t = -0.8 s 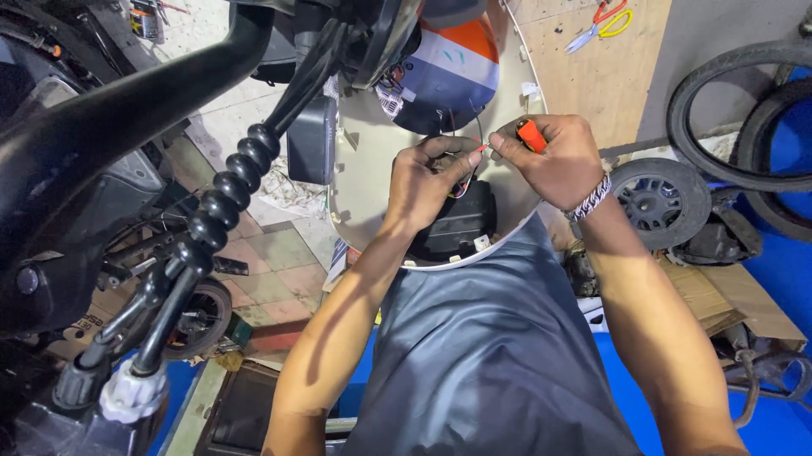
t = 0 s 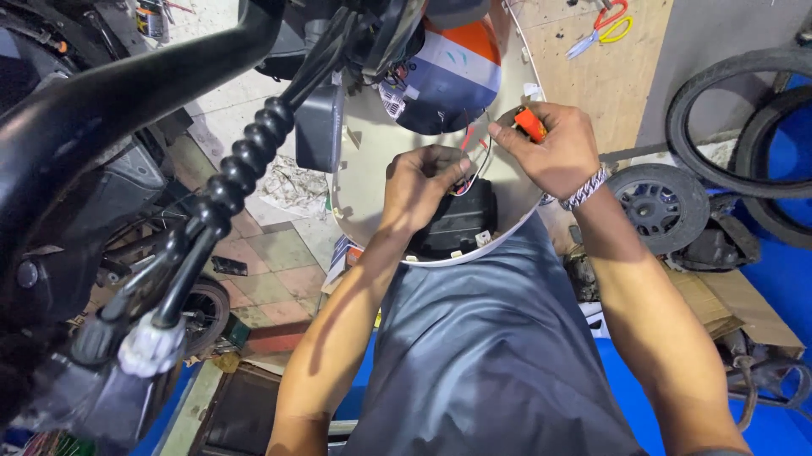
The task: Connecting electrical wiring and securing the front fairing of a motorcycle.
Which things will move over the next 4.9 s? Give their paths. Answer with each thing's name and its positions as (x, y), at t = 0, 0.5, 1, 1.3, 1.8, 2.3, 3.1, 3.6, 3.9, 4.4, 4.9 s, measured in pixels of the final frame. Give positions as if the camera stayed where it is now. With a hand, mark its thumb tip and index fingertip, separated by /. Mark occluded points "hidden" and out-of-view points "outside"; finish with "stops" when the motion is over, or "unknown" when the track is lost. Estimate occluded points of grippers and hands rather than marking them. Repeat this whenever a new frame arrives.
orange lighter: (530, 125) (493, 138) (486, 141) (487, 141) (499, 134) (486, 140) (498, 139) (490, 146) (489, 145) (486, 149) (485, 143)
right hand: (494, 124)/(513, 133) (476, 144)/(498, 141) (473, 148)/(492, 140) (473, 149)/(493, 141) (478, 140)/(506, 136) (471, 151)/(490, 143) (481, 148)/(503, 139) (478, 154)/(498, 148) (477, 157)/(496, 150) (477, 160)/(497, 150) (476, 151)/(494, 138)

